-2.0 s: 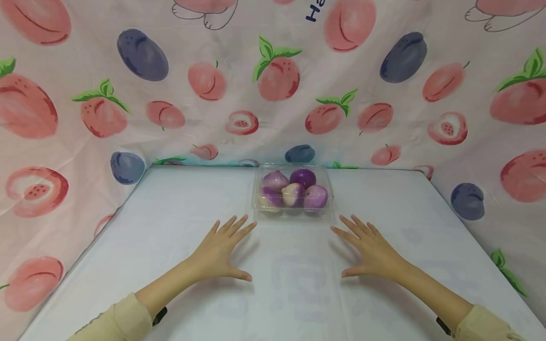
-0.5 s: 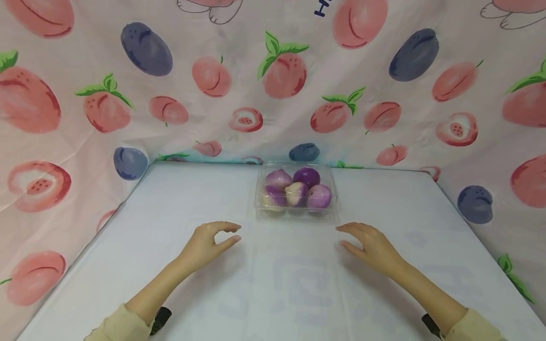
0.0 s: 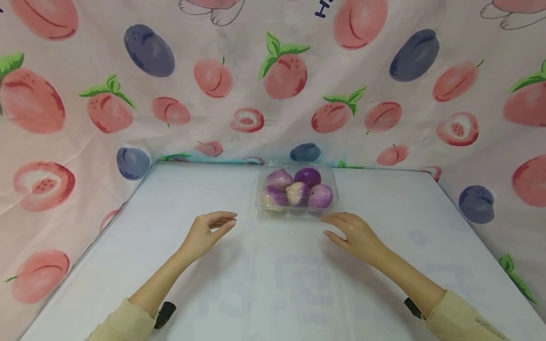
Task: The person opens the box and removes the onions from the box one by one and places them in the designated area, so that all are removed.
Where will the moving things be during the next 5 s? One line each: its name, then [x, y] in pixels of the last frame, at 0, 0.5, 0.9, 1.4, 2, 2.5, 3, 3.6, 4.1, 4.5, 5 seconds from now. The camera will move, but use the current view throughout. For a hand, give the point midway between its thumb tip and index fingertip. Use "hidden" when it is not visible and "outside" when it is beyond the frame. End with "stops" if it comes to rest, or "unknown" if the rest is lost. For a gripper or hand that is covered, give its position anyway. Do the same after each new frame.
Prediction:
left hand: [238, 219] [243, 204] [248, 199] [249, 201] [253, 199] [259, 201] [259, 202] [258, 205] [259, 204] [256, 203] [266, 212]
right hand: [325, 227] [301, 216] [288, 210] [274, 199] [261, 191] [258, 198] [259, 201] [262, 204] [260, 201] [275, 200] [324, 201]

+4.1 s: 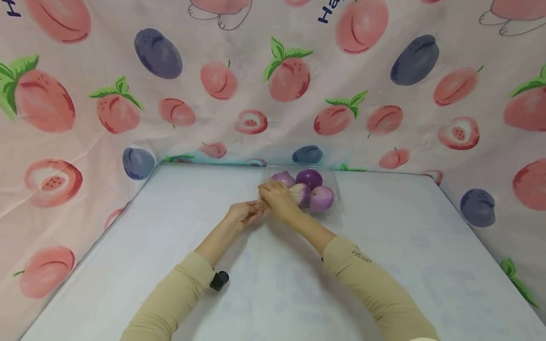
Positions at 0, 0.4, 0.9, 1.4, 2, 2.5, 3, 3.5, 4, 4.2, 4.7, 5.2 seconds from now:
left hand: [261, 205] [259, 204] [268, 212] [301, 217] [314, 214] [316, 210] [314, 211] [313, 211] [313, 212] [312, 213] [313, 214] [311, 218]
right hand: [262, 201] [278, 200] [326, 202] [344, 208] [343, 208] [339, 206] [337, 209] [338, 208] [344, 193] [343, 196] [343, 191] [340, 186]

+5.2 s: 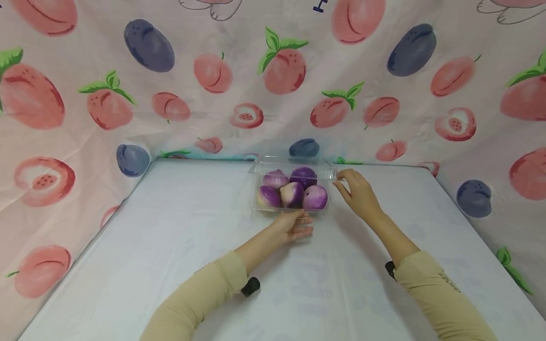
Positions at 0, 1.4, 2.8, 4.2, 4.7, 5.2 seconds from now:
clear plastic clamshell box: [293, 188] [295, 190] [295, 191] [298, 203] stops
left hand: [308, 212] [282, 200] [271, 195] [268, 214] stops
right hand: [337, 180] [341, 177] [342, 175] [343, 161] [339, 158] [334, 159]

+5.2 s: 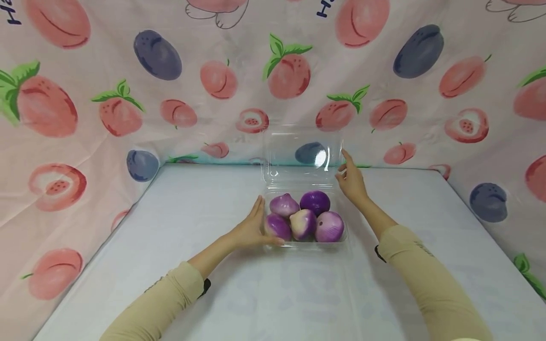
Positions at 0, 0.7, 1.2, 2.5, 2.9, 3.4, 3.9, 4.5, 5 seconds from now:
clear plastic clamshell box: [305, 207] [304, 211] [304, 214] [306, 219] stops
purple onion: [329, 227] [329, 227] [329, 227] [329, 227] [329, 227] [329, 227] [329, 227] [330, 243] [330, 244]
right hand: [340, 162] [338, 178] [339, 184] [335, 186] [335, 192] [333, 215] [330, 233] [332, 243] [331, 245]

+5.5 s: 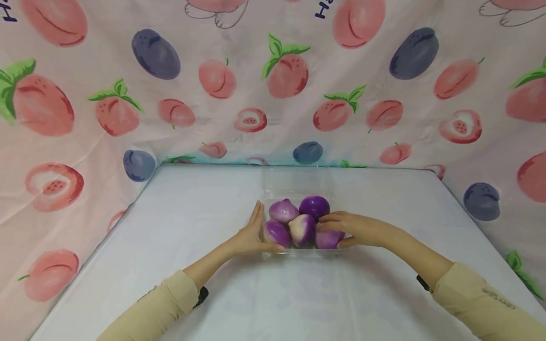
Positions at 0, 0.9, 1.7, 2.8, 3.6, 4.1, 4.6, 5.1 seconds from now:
purple onion: [329, 235] [334, 231] [336, 221] [351, 199] [362, 196] stops
right hand: [329, 238] [335, 233] [335, 220] [360, 190] [370, 187] [369, 187] [363, 188] [362, 191]

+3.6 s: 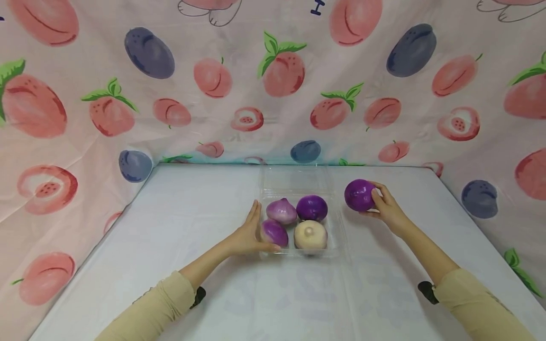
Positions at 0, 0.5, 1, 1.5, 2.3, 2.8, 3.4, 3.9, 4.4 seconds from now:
right hand: [368, 186] [367, 186] [361, 187] [360, 190] [361, 192] [364, 190] [358, 192] [340, 208] [324, 219]

